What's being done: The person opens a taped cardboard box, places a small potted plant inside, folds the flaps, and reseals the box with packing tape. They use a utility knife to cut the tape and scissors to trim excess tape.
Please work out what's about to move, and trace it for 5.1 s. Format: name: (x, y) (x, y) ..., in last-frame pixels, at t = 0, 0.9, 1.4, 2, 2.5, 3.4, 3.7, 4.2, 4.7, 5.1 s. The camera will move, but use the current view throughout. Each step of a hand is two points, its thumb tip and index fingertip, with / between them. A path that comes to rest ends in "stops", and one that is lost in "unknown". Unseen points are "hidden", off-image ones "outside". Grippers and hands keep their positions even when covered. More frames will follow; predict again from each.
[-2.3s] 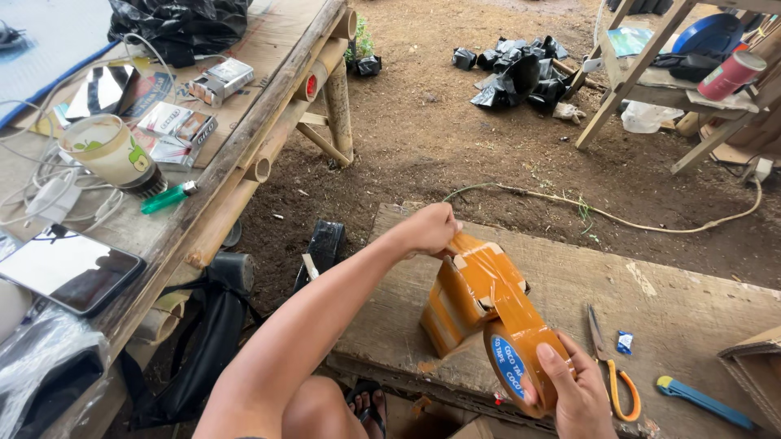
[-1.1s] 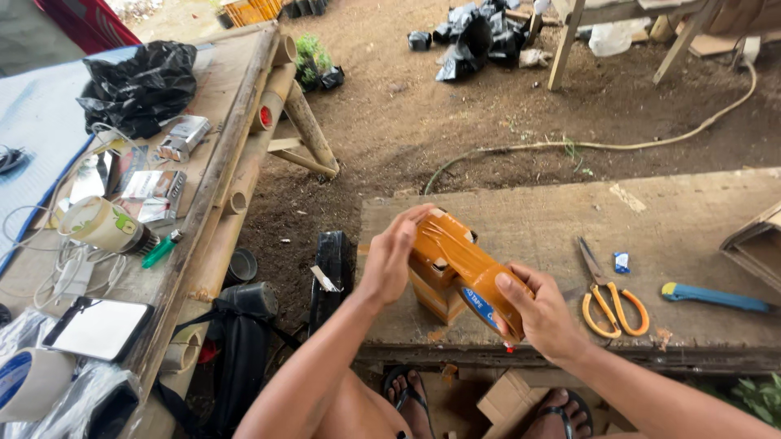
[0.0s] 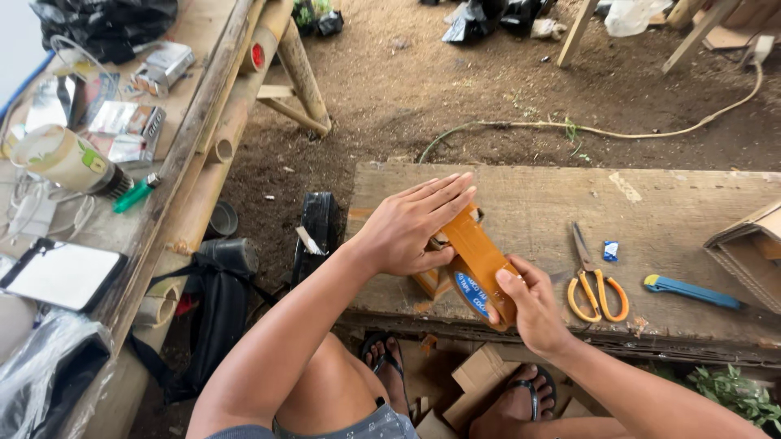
tall taped cardboard box: (439, 250) (441, 233) (443, 227) (461, 227) (464, 227) (464, 216) (461, 218) (474, 215) stops
brown tape roll with blue core: (483, 290) (487, 296) (493, 302) (468, 316) (457, 300) (467, 301) (470, 301) (463, 298) stops
small dark loose blade: (551, 279) (551, 279) (551, 279) (551, 279) (551, 279) (551, 279) (542, 275) (560, 230) (494, 259) (497, 257)
left hand: (449, 251)/(472, 188) (439, 243)/(469, 208) (460, 279)/(473, 224) (467, 267)/(466, 219) (462, 267)/(459, 193) (473, 254)/(464, 194) (471, 256)/(463, 193) (474, 265)/(479, 206) (476, 340)/(464, 260) (482, 345)/(466, 262)
right hand: (502, 272)/(483, 272) (488, 254)/(469, 266) (509, 228)/(507, 209) (463, 269)/(457, 199) (462, 268)/(468, 186) (493, 252)/(495, 179) (543, 280)/(540, 267) (558, 239)/(560, 237) (512, 272)/(507, 259) (517, 270)/(504, 254)

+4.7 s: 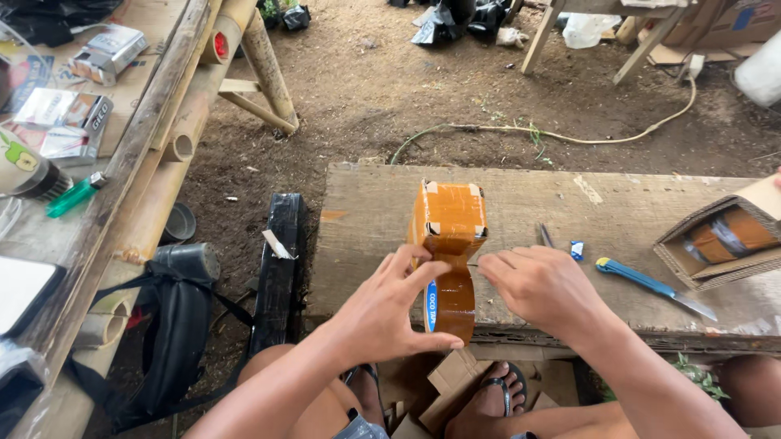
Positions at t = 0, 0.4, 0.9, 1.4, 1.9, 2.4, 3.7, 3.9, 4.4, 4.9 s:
tall taped cardboard box: (448, 221) (448, 221) (446, 222) (443, 226) (443, 226) (445, 225) (431, 251) (430, 241) (471, 328) (455, 300)
brown tape roll with blue core: (449, 305) (452, 306) (458, 310) (449, 310) (453, 313) (446, 314) (338, 279) stops
small dark loose blade: (476, 265) (479, 262) (484, 259) (488, 256) (504, 263) hidden hidden hidden hidden (515, 270)
left hand: (459, 348)/(445, 266) (463, 351)/(446, 268) (472, 345)/(451, 266) (462, 344)/(451, 271) (467, 350)/(470, 273) (458, 344)/(463, 277) (389, 290)/(380, 208) (417, 293)/(391, 189) (457, 385)/(481, 314) (452, 334)/(455, 260)
right hand: (491, 277)/(486, 264) (495, 275)/(482, 259) (449, 255)/(465, 211) (503, 265)/(508, 260) (513, 269)/(514, 268) (449, 265)/(471, 193) (384, 223)/(392, 148) (394, 269)/(400, 146) (534, 399)/(524, 253) (460, 351)/(473, 255)

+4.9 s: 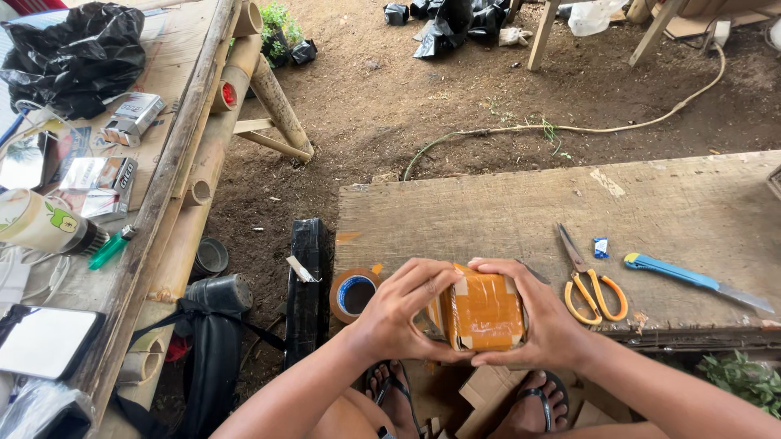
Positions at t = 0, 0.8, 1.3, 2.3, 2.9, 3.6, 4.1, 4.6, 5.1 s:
tall taped cardboard box: (478, 310) (476, 275) (518, 250) (534, 335) (448, 231) (462, 242) (489, 240) (471, 259) (480, 274)
left hand: (466, 348)/(459, 273) (464, 316)/(458, 240) (486, 292)/(450, 200) (488, 373)/(479, 286) (467, 256)/(409, 223) (479, 272)/(386, 191) (478, 300)/(472, 278) (468, 318)/(468, 305) (476, 333)/(464, 300)
right hand: (477, 364)/(480, 265) (478, 338)/(480, 218) (518, 298)/(541, 190) (494, 245)/(482, 276) (455, 317)/(480, 242) (453, 318)/(481, 225) (465, 304)/(487, 229) (470, 318)/(479, 271) (479, 325)/(498, 289)

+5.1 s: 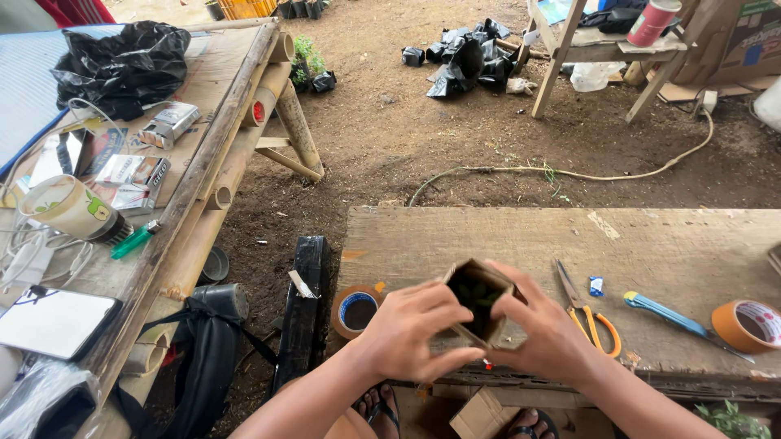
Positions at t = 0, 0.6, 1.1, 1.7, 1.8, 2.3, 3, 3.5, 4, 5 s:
tall taped cardboard box: (478, 305) (470, 331) (484, 342) (448, 296) (443, 282) (457, 295) (435, 273) (438, 252) (457, 258) (457, 266)
small dark loose blade: (524, 302) (524, 302) (524, 302) (524, 302) (524, 302) (521, 304) (556, 269) (510, 267) (541, 261) (505, 262)
left hand: (476, 354)/(466, 322) (451, 292)/(459, 256) (458, 372)/(495, 297) (448, 311)/(421, 220) (446, 298)/(419, 218) (453, 332)/(457, 303) (430, 291)/(411, 297) (450, 285)/(437, 250) (454, 271)/(469, 263) (462, 276)/(467, 267)
right hand: (477, 350)/(498, 315) (462, 376)/(469, 308) (504, 331)/(498, 299) (543, 259)/(540, 257) (529, 293)/(531, 291) (525, 316)/(527, 305) (562, 286)/(556, 283) (533, 278)/(531, 282) (558, 275)/(549, 278) (504, 280)/(519, 286)

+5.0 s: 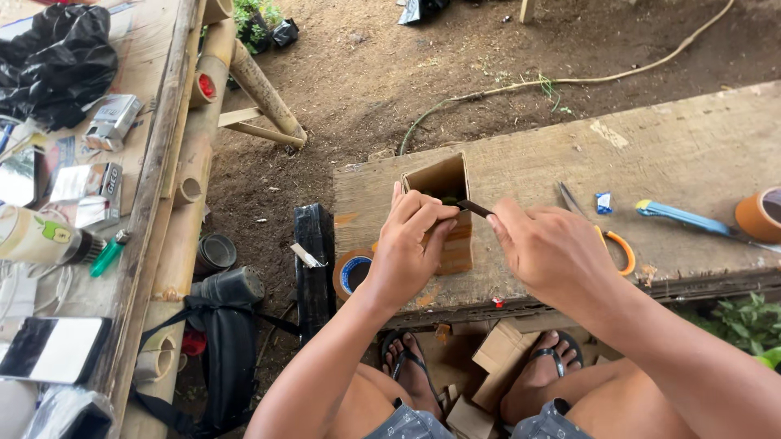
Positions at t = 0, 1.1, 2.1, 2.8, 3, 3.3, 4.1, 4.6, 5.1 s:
tall taped cardboard box: (442, 213) (454, 213) (487, 238) (432, 230) (440, 217) (454, 190) (446, 195) (453, 197) (438, 208)
small dark loose blade: (476, 209) (479, 210) (512, 284) (450, 244) (450, 231) (442, 206) (446, 208) (451, 213) (442, 195)
left hand: (449, 223)/(451, 212) (460, 225)/(469, 218) (485, 284)/(487, 275) (439, 243)/(426, 226) (457, 221)/(443, 210) (468, 214)/(452, 205) (479, 223)/(471, 216) (480, 231)/(477, 227) (454, 208)/(465, 170)
right hand: (492, 220)/(510, 223) (492, 216)/(503, 221) (537, 279)/(547, 274) (469, 217)/(484, 217) (480, 208)/(495, 211) (494, 199)/(508, 203) (511, 224)/(522, 230) (506, 231)/(519, 238) (475, 208)/(488, 211)

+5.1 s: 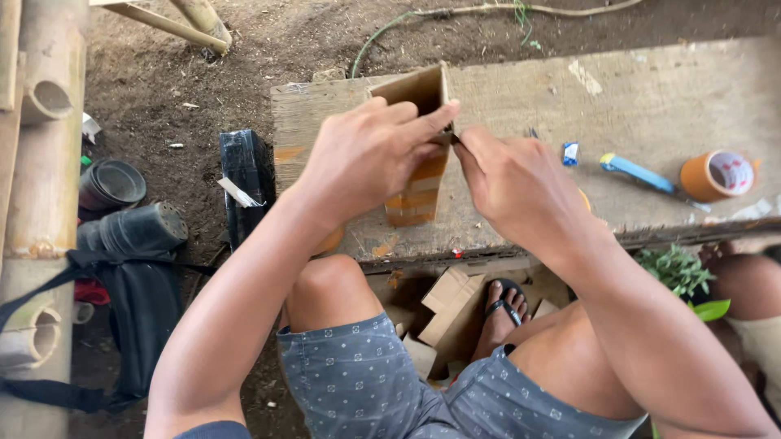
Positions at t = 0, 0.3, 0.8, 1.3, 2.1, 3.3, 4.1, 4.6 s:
tall taped cardboard box: (415, 146) (428, 151) (429, 156) (428, 152) (437, 148) (424, 158) (461, 140) (465, 130)
small dark loose blade: (453, 137) (468, 153) (468, 161) (475, 157) (476, 162) (543, 126) (511, 156) (509, 149)
left hand: (434, 148)/(453, 100) (450, 165)/(474, 121) (425, 167)/(481, 123) (444, 159)/(484, 117) (459, 166)/(494, 126) (420, 169)/(420, 133) (494, 171)/(487, 164) (500, 169)/(497, 166)
right hand: (462, 151)/(475, 155) (482, 170)/(487, 172) (475, 173)/(477, 175) (490, 174)/(497, 180) (485, 171)/(489, 175) (558, 140)/(557, 138) (522, 173)/(533, 171) (525, 163)/(537, 168)

